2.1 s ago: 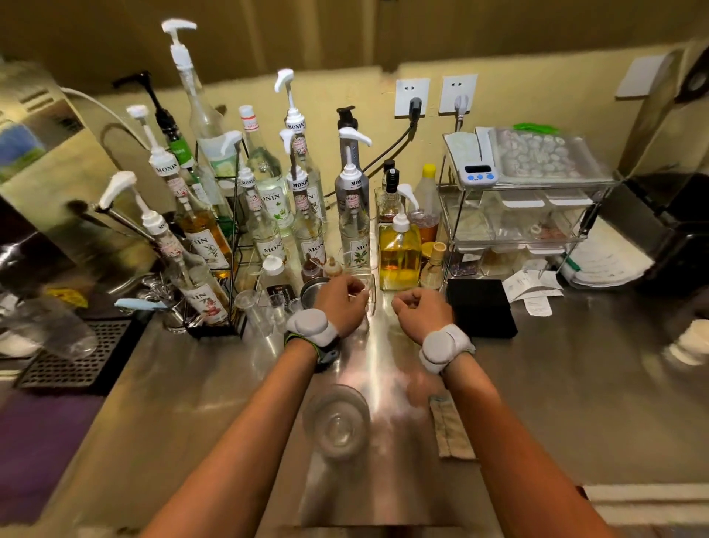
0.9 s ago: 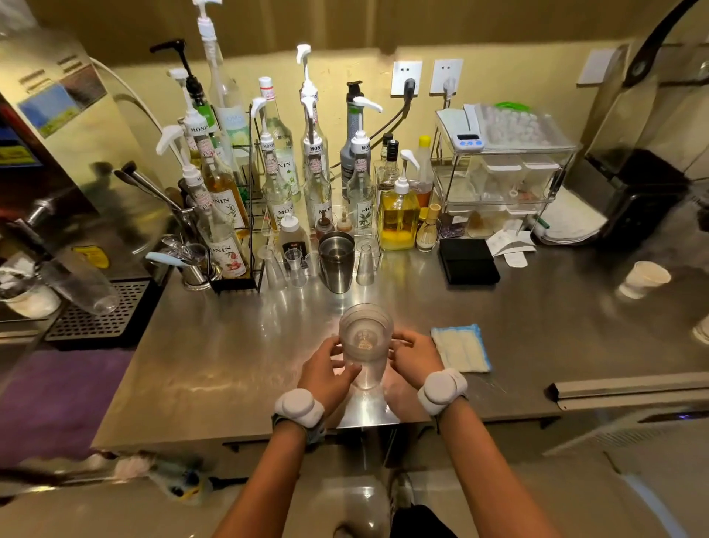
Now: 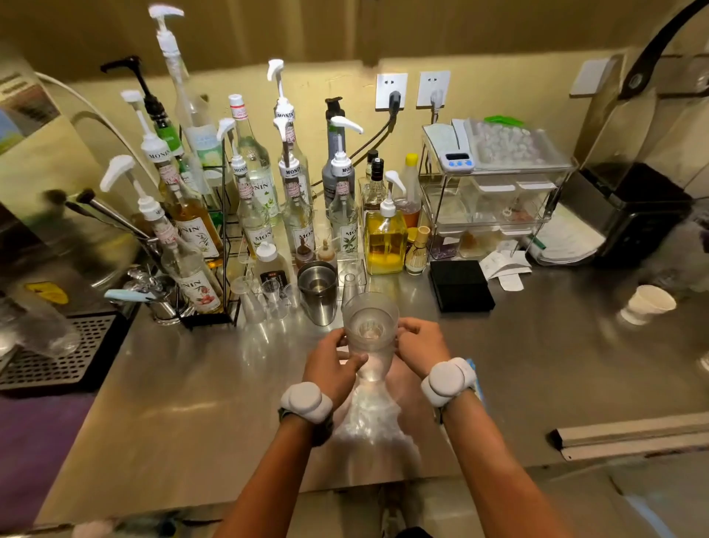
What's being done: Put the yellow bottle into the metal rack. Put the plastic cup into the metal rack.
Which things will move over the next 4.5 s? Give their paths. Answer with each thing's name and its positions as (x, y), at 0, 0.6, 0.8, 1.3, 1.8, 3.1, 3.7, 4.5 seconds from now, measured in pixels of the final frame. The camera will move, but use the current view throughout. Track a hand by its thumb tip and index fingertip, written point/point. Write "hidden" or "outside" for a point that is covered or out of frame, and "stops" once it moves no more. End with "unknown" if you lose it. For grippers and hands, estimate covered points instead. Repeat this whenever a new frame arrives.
clear plastic cup: (371, 333) (396, 275) (398, 264) (394, 254) (394, 255) stops
beige cloth with blue trim: (474, 379) (474, 379) (474, 379) (474, 379) (474, 379) (455, 386) (430, 359) (325, 335)
left hand: (367, 353)/(359, 330) (392, 287)/(383, 271) (395, 277)/(386, 262) (392, 264)/(385, 258) (391, 263)/(384, 251) (435, 375)/(434, 368) (412, 349)/(418, 344) (313, 331)/(316, 329)
right hand: (401, 336)/(383, 327) (420, 275)/(409, 269) (419, 267)/(409, 264) (413, 255)/(404, 250) (410, 253)/(403, 251) (462, 385)/(471, 382) (440, 360)/(443, 355) (347, 316)/(347, 303)

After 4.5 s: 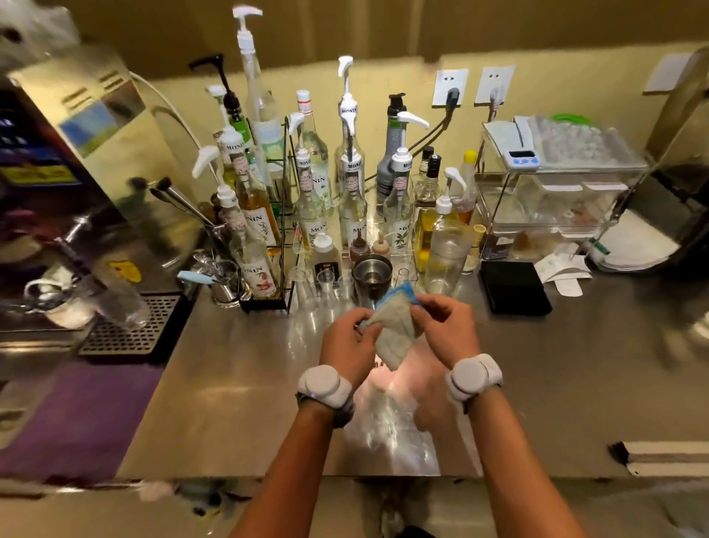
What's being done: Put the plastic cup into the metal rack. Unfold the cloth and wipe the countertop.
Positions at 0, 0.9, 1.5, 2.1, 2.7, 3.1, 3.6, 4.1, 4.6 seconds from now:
beige cloth with blue trim: (393, 325) (340, 304) (267, 310) (213, 341) (207, 387) (246, 375) (243, 389) (252, 378) (264, 357)
left hand: (379, 321)/(381, 320) (315, 270)/(317, 256) (261, 283)/(261, 283) (191, 300)/(188, 302) (172, 323)/(168, 331) (223, 372)/(223, 354) (225, 383)/(228, 368) (243, 368)/(242, 335) (253, 347)/(252, 316)
right hand: (411, 309)/(411, 296) (332, 276)/(334, 269) (270, 281)/(267, 287) (255, 303)/(256, 322) (265, 344)/(256, 347) (257, 376)/(269, 363) (247, 384)/(271, 359) (247, 385)/(274, 338) (263, 355)/(286, 313)

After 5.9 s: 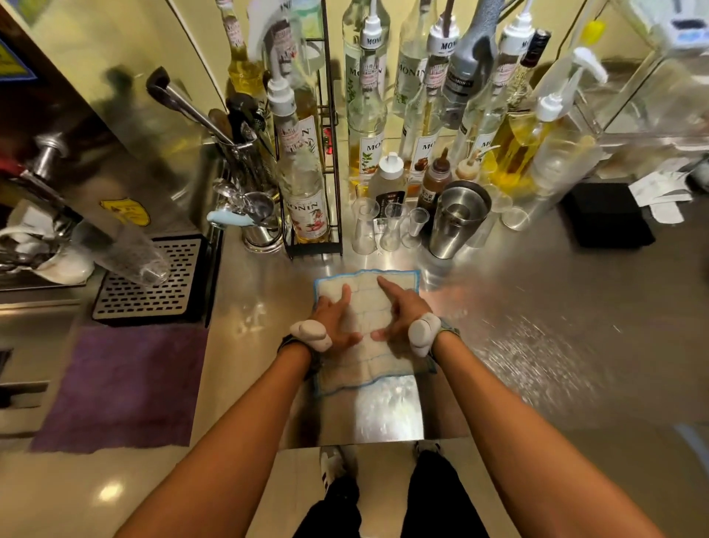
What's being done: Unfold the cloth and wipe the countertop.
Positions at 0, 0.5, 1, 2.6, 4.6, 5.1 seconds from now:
beige cloth with blue trim: (368, 329) (376, 300) (376, 329) (430, 331) (510, 365) (531, 346)
right hand: (372, 336)/(380, 277) (378, 304)/(380, 249) (380, 342)/(376, 286) (444, 332)/(445, 289) (516, 364)/(507, 310) (532, 350)/(518, 290)

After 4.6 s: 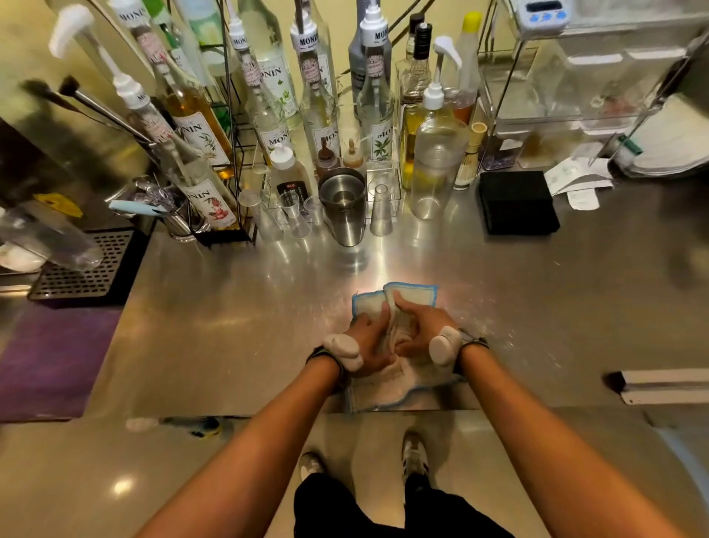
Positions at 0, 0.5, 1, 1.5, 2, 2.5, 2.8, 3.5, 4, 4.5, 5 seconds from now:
beige cloth with blue trim: (393, 346) (410, 327) (426, 282) (454, 273) (471, 311) (459, 343) (454, 331) (482, 291) (494, 325) (502, 344) (497, 338)
right hand: (395, 345)/(398, 293) (410, 331)/(408, 274) (426, 284)/(426, 236) (460, 277)/(462, 231) (473, 315)/(482, 263) (459, 347)/(461, 286) (455, 332)/(458, 275) (491, 292)/(491, 242) (499, 329)/(505, 270) (514, 337)/(522, 302) (519, 330)/(523, 323)

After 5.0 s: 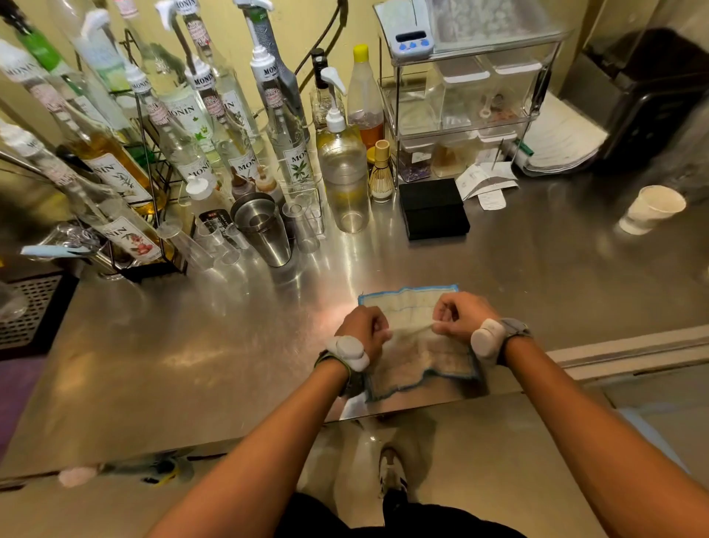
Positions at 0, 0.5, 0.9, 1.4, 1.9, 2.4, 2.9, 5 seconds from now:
beige cloth with blue trim: (414, 338) (397, 278) (395, 318) (386, 305) (372, 264) (367, 254) (355, 299) (293, 285)
left hand: (390, 331)/(384, 332) (364, 282)/(368, 280) (380, 322)/(375, 319) (376, 311)/(375, 300) (363, 270)/(360, 259) (360, 259)/(356, 248) (346, 306)/(342, 292) (289, 290)/(286, 283)
right hand: (434, 328)/(438, 321) (427, 286)/(421, 272) (414, 323)/(420, 312) (393, 318)/(393, 296) (377, 272)/(377, 253) (371, 260)/(374, 243) (363, 311)/(366, 288) (302, 291)/(307, 273)

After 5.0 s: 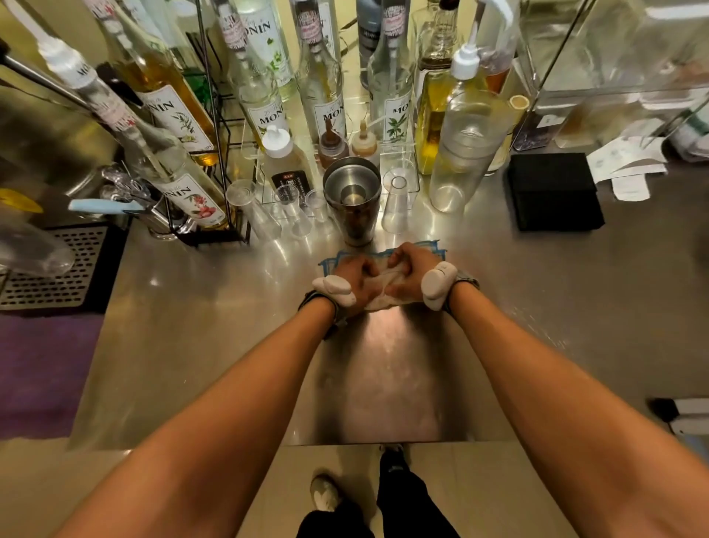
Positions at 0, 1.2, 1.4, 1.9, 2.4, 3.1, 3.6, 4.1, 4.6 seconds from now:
beige cloth with blue trim: (382, 275) (307, 412) (306, 389) (298, 299) (287, 266) (240, 359) (208, 410) (214, 356) (215, 291)
left hand: (380, 281)/(375, 272) (300, 424)/(296, 403) (298, 399)/(293, 382) (290, 306)/(287, 295) (280, 271)/(276, 261) (235, 374)/(227, 357) (198, 422)/(195, 401) (205, 367)/(202, 351) (209, 301)/(203, 290)
right hand: (393, 283)/(396, 260) (314, 430)/(322, 400) (311, 408)/(319, 378) (306, 308)/(313, 284) (293, 266)/(299, 253) (242, 379)/(256, 347) (212, 429)/(225, 395) (215, 374)/(226, 346) (217, 307)/(227, 282)

